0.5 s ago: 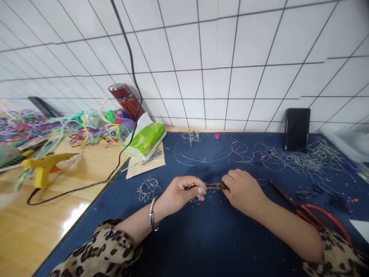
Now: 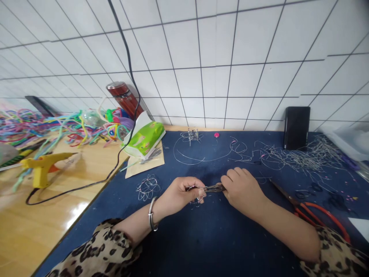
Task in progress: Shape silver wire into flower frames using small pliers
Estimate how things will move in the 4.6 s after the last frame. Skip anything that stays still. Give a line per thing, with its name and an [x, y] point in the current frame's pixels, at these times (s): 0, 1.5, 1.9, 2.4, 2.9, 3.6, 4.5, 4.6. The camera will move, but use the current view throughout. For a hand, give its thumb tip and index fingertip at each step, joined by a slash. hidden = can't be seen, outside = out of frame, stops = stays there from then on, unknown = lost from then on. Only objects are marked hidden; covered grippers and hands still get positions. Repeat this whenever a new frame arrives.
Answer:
small yellow-handled pliers: [219, 188] [219, 186] [218, 186] [218, 185] [219, 185] [218, 185] [220, 177] [224, 175]
silver wire flower frame: [198, 195] [199, 192] [199, 192] [199, 193] [200, 193] [199, 193] [207, 181] [209, 177]
left hand: [205, 191]/[206, 194] [205, 188]/[205, 191] [205, 187]/[205, 189] [205, 186]/[204, 188] [205, 186]/[205, 186] [204, 185]/[203, 188] [208, 175]/[211, 178] [211, 172]/[214, 174]

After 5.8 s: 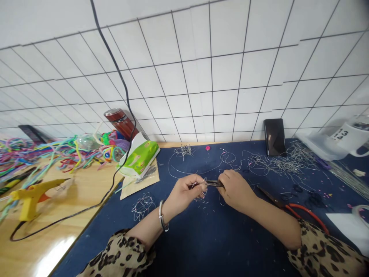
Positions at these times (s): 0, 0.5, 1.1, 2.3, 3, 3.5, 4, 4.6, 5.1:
silver wire flower frame: [201, 191] [200, 199] [200, 199] [198, 202] [199, 201] [203, 197] [206, 189] stops
left hand: [207, 186]/[206, 189] [208, 189]/[207, 192] [207, 190]/[206, 192] [208, 191]/[206, 193] [208, 189]/[206, 192] [209, 190]/[209, 192] [208, 184]/[208, 181] [205, 184]/[206, 183] [205, 185]/[205, 186]

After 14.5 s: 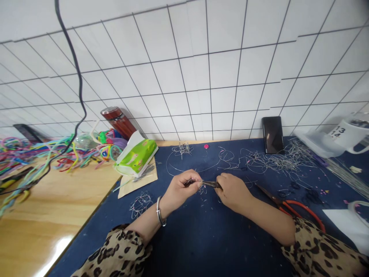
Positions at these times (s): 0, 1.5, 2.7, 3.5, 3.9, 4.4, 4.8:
small yellow-handled pliers: [215, 184] [222, 219] stops
silver wire flower frame: [201, 188] [188, 203] [194, 207] [195, 207] [196, 209] stops
left hand: [201, 183]/[202, 185] [183, 205]/[189, 191] [193, 208]/[194, 198] [187, 197]/[193, 198] [187, 197]/[192, 200] [190, 203]/[192, 200] [190, 203]/[191, 194]
right hand: [217, 186]/[221, 188] [212, 198]/[211, 200] [199, 202]/[196, 194] [203, 196]/[200, 196] stops

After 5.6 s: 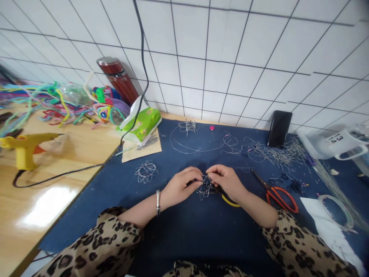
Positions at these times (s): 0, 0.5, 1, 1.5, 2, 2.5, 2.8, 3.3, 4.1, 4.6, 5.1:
silver wire flower frame: [205, 186] [203, 186] [201, 183] [200, 185] [201, 184] [198, 182] [198, 182] [199, 181] [198, 182] [200, 176] [199, 175]
left hand: [201, 183]/[204, 182] [199, 178]/[199, 181] [195, 172]/[195, 175] [195, 172]/[194, 176] [195, 171]/[194, 175] [194, 170]/[193, 174] [194, 170]/[192, 173] [195, 170]/[193, 174] [196, 174]/[196, 172] [183, 164]/[185, 164] [130, 157]/[134, 156]
right hand: [210, 175]/[208, 173] [210, 177]/[207, 175] [212, 177]/[208, 177] [212, 177]/[208, 176] [211, 176]/[207, 173] [206, 192]/[202, 172] [208, 189]/[202, 174] [212, 181]/[204, 172] [208, 181]/[203, 173] [210, 176]/[207, 166] [209, 174]/[206, 166]

